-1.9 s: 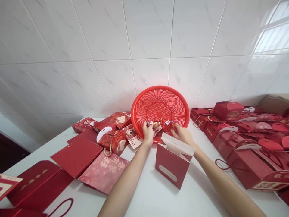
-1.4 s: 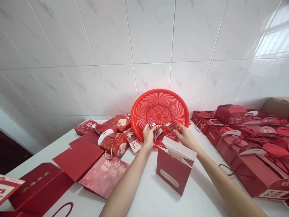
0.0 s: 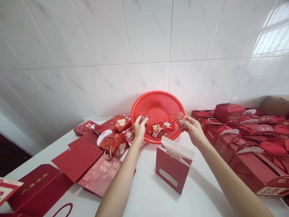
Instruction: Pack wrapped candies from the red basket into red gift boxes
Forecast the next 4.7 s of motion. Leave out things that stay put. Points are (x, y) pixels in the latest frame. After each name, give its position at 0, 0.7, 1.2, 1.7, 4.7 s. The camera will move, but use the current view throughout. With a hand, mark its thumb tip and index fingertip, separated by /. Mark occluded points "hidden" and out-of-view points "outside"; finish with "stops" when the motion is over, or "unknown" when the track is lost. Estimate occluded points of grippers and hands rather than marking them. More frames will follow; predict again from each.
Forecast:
red plastic basket: (158, 116) (157, 116) (157, 116) (157, 117) (166, 120)
left hand: (147, 119)/(147, 116) (161, 135)/(162, 131) (159, 136)/(160, 134) (156, 125)/(157, 124) (164, 135)/(162, 126)

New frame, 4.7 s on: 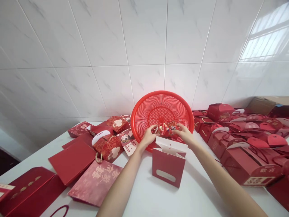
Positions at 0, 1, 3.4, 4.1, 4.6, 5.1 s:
red square candy packet: hidden (174, 132) (175, 127) (176, 125) (177, 123) (176, 123)
left hand: (160, 134)/(158, 125) (167, 139)/(169, 133) (161, 134)/(156, 124) (157, 126)/(150, 120) (158, 128)/(147, 116) (159, 126)/(156, 118)

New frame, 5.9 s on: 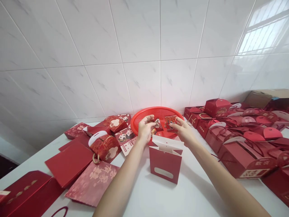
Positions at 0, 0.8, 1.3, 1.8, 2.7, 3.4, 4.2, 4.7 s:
red square candy packet: (171, 121) (171, 123) (169, 124) (179, 118) (176, 119) (185, 133) (180, 125) (185, 129)
white candy packet with red characters: hidden hidden hidden hidden (164, 115) (169, 137) (172, 143) (168, 133)
left hand: (156, 123)/(153, 116) (157, 141)/(160, 138) (160, 142)/(163, 136) unknown
right hand: (169, 123)/(168, 120) (168, 126)/(169, 124) (168, 125)/(171, 127) (177, 117)/(176, 115) (175, 118)/(171, 116) (186, 135)/(181, 137) (180, 129)/(173, 128) (180, 132)/(174, 133)

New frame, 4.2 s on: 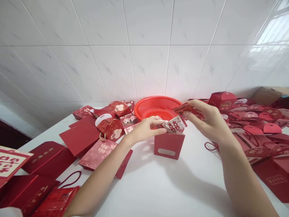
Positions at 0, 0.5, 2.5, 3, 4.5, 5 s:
red square candy packet: (184, 109) (189, 114) (172, 121) (170, 129) (168, 130) hidden
white candy packet with red characters: (175, 125) (172, 116) hidden hidden hidden (164, 153)
left hand: (169, 130)/(172, 123) (168, 130)/(169, 124) (169, 135)/(173, 137) (166, 134)/(169, 134) (164, 135)/(165, 136) (163, 137)/(159, 128)
right hand: (184, 113)/(177, 112) (183, 116)/(178, 117) (172, 120)/(172, 125) (171, 129)/(176, 135) (170, 134)/(168, 136) (156, 126)/(158, 121)

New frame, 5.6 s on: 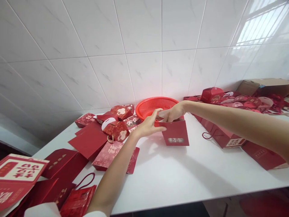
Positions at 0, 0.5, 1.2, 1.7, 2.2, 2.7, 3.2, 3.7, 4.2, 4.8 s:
red gift box with window: (175, 130) (169, 132) (172, 130) (171, 132) (172, 133) (174, 134) stops
white candy packet with red characters: (176, 140) (169, 142) (172, 139) (171, 141) (172, 142) stops
left hand: (167, 128)/(164, 110) (163, 128)/(165, 114) (168, 123)/(167, 119) (164, 119)/(165, 118) (166, 124)/(165, 115) (169, 127)/(169, 117) (169, 124)/(170, 116) (160, 125)/(161, 121) (163, 124)/(166, 122) (171, 112)/(169, 110)
right hand: (169, 130)/(167, 129) (175, 114)/(173, 107) (176, 124)/(171, 121) (177, 126)/(172, 123) (179, 124)/(173, 121) (183, 122)/(176, 122) (183, 123)/(181, 130) stops

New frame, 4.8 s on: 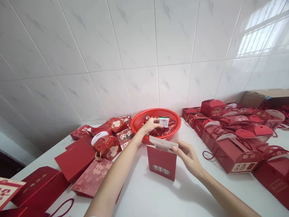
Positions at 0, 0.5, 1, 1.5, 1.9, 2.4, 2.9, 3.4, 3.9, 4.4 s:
red gift box with window: (162, 160) (162, 159) (161, 159) (161, 159) (161, 157) (164, 159) (161, 149) (155, 143) (157, 147) (155, 142)
white candy packet with red characters: (161, 170) (161, 169) (159, 170) (159, 170) (159, 167) hidden hidden hidden (163, 158) (157, 155)
white and green candy packet: (164, 122) (159, 127) (159, 127) (159, 127) (159, 127) (159, 127) (159, 127) (159, 127) hidden hidden
red candy with white picture: hidden (154, 120) (152, 116) (154, 117) (163, 113) (161, 136) (159, 145) hidden hidden hidden
left hand: (166, 127)/(164, 124) (159, 115)/(155, 120) (157, 116)/(152, 114) (152, 120)/(146, 120) (157, 140)/(157, 143) (156, 165)/(164, 150) (161, 159)/(165, 141) (155, 150)/(160, 139) (150, 135)/(155, 133) (145, 127)/(141, 111)
right hand: (173, 146)/(173, 153) (175, 143)/(173, 152) (178, 126)/(177, 124) (160, 121)/(156, 119) (169, 116)/(166, 113) (170, 132)/(168, 134) (167, 141)/(170, 146) (162, 134)/(151, 133) (163, 131)/(161, 117) (160, 129)/(159, 126)

